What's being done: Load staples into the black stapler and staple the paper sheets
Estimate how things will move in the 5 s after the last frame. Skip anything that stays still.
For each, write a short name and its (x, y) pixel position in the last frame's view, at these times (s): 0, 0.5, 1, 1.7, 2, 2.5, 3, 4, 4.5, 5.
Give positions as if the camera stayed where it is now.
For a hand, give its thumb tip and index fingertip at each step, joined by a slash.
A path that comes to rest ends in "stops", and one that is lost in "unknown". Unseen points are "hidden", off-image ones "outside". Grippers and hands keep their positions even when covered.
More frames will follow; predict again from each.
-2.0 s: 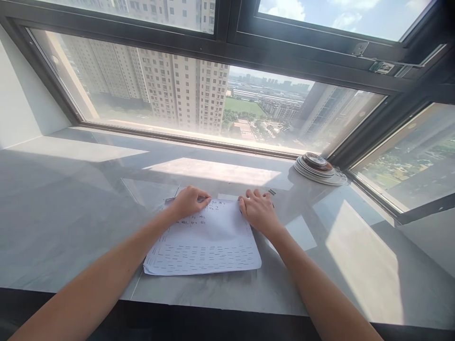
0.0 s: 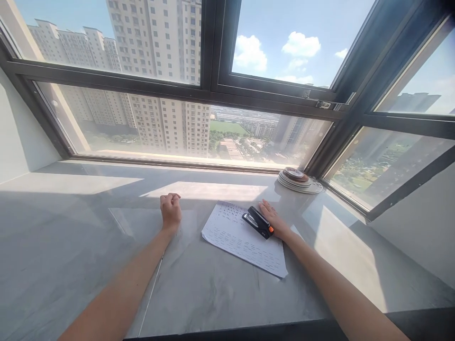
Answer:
black stapler: (258, 223) (213, 224) (225, 233) (240, 234) (236, 238) (235, 236) (233, 236) (239, 226) (231, 235) (235, 234)
handwritten paper sheets: (244, 240) (201, 250) (212, 257) (234, 261) (230, 263) stops
left hand: (175, 198)/(181, 199) (161, 200)/(167, 198) (160, 199)/(166, 199) (220, 226)/(226, 227) (217, 227)/(225, 228) (215, 211)/(223, 218) (213, 207)/(223, 217) (202, 203)/(206, 198) (226, 224)/(224, 213) (213, 208)/(215, 203)
right hand: (259, 222)/(256, 203) (213, 215)/(208, 201) (226, 228)/(217, 215) (240, 217)/(234, 215) (243, 250)/(236, 236) (249, 235)/(234, 234) (242, 246)/(229, 233) (240, 233)/(235, 226) (229, 236)/(224, 226) (244, 213)/(239, 206)

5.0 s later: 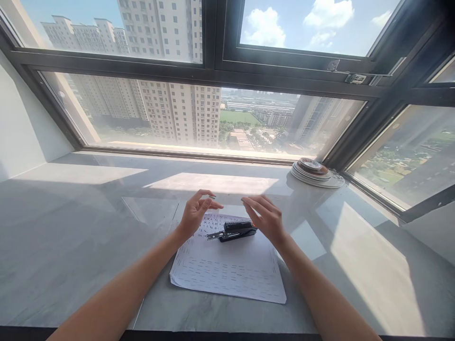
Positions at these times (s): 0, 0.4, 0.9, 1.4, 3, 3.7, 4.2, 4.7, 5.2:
black stapler: (237, 230) (237, 230) (237, 230) (237, 230) (239, 229) (240, 230) (239, 230) (232, 230) (266, 230)
handwritten paper sheets: (228, 260) (228, 260) (228, 260) (228, 260) (228, 260) (228, 260) (228, 260) (225, 263) (261, 255)
left hand: (213, 201)/(216, 196) (213, 208)/(217, 200) (211, 202)/(211, 204) (215, 214)/(218, 219) (224, 234)/(214, 241) (224, 234)/(213, 244) (213, 243)/(218, 239) (224, 230)/(221, 227) (196, 191)/(201, 205)
right hand: (249, 207)/(242, 200) (265, 199)/(264, 201) (264, 196)/(262, 196) (263, 197)/(261, 198) (265, 199)/(258, 200) (264, 199)/(257, 201) (250, 214)/(243, 211) (235, 236)/(225, 228) (275, 206)/(267, 202)

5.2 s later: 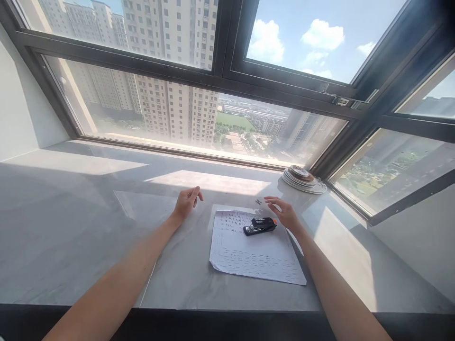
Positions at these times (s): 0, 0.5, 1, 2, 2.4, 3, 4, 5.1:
black stapler: (259, 226) (237, 231) (214, 227) (204, 229) (230, 222) (229, 219) (237, 225) (220, 239)
handwritten paper sheets: (254, 248) (230, 258) (204, 258) (195, 262) (222, 245) (208, 276) stops
left hand: (199, 188)/(202, 201) (181, 181)/(186, 193) (179, 179)/(183, 192) (180, 180)/(182, 193) (199, 188)/(202, 197) (217, 216)/(226, 211) (210, 203)/(210, 195) (183, 219)/(190, 211)
right hand: (269, 205)/(262, 202) (238, 206)/(237, 198) (219, 202)/(208, 197) (210, 203)/(209, 187) (246, 204)/(242, 191) (249, 203)/(243, 196) (250, 214)/(243, 212) (237, 227)/(231, 225)

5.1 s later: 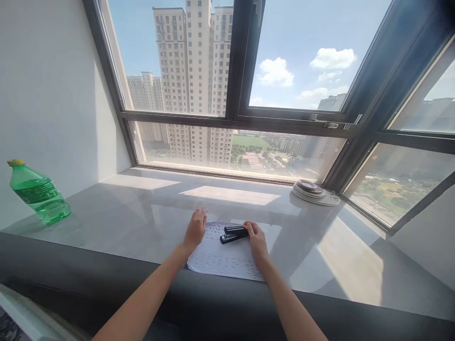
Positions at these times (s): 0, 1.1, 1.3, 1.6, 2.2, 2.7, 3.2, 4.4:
left hand: (207, 217)/(212, 212) (210, 215)/(220, 221) (210, 215)/(219, 221) (205, 216)/(214, 216) (204, 217)/(207, 215) (206, 217)/(209, 210) (227, 237)/(233, 229) (210, 216)/(211, 222)
right hand: (247, 224)/(243, 224) (246, 225)/(245, 221) (236, 235)/(237, 225) (237, 233)/(234, 228) (235, 235)/(235, 233) (238, 236)/(243, 236) (220, 237)/(210, 230) (266, 218)/(265, 216)

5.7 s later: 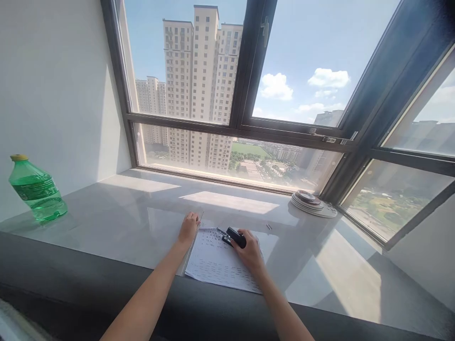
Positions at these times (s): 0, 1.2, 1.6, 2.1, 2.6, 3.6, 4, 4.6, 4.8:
black stapler: (235, 238) (234, 236) (234, 236) (234, 236) (236, 241) (281, 254) (281, 257) (274, 257) (271, 255)
left hand: (198, 220)/(200, 222) (223, 228)/(224, 227) (224, 232)/(225, 232) (224, 233)/(225, 230) (224, 238)/(225, 232) (227, 241)/(228, 242) (254, 265)/(260, 258) (255, 271)/(270, 268) (256, 269)/(270, 266)
right hand: (232, 239)/(235, 232) (235, 240)/(239, 242) (235, 240)/(240, 242) (235, 240)/(239, 241) (234, 244)/(237, 242) (277, 252)/(281, 247) (275, 259)/(276, 250) (272, 237)/(273, 252) (270, 241)/(272, 256)

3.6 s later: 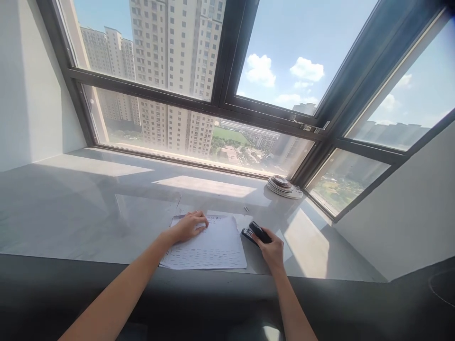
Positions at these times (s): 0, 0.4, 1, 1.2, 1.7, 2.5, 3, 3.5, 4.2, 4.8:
black stapler: (257, 234) (256, 236) (251, 237) (248, 235) (244, 237) (264, 229) (216, 226) (257, 231) (199, 223) (214, 228)
handwritten paper sheets: (208, 243) (203, 242) (203, 242) (204, 242) (204, 241) (204, 239) (202, 249) (244, 241) (181, 240) (202, 242)
left hand: (205, 226)/(207, 227) (232, 246)/(238, 240) (232, 251)/(247, 247) (233, 250)/(246, 246) (232, 249)/(247, 245) (233, 248)/(243, 249) (179, 215)/(181, 217) (165, 214)/(165, 216) (152, 208)/(153, 209) (141, 206)/(141, 205)
right hand: (253, 232)/(257, 228) (251, 239)/(252, 230) (249, 219)/(250, 232) (247, 223)/(248, 236) (245, 227)/(246, 236) (262, 232)/(262, 224) (221, 230)/(218, 221) (268, 217)/(261, 213) (196, 209)/(193, 202) (215, 213)/(215, 204)

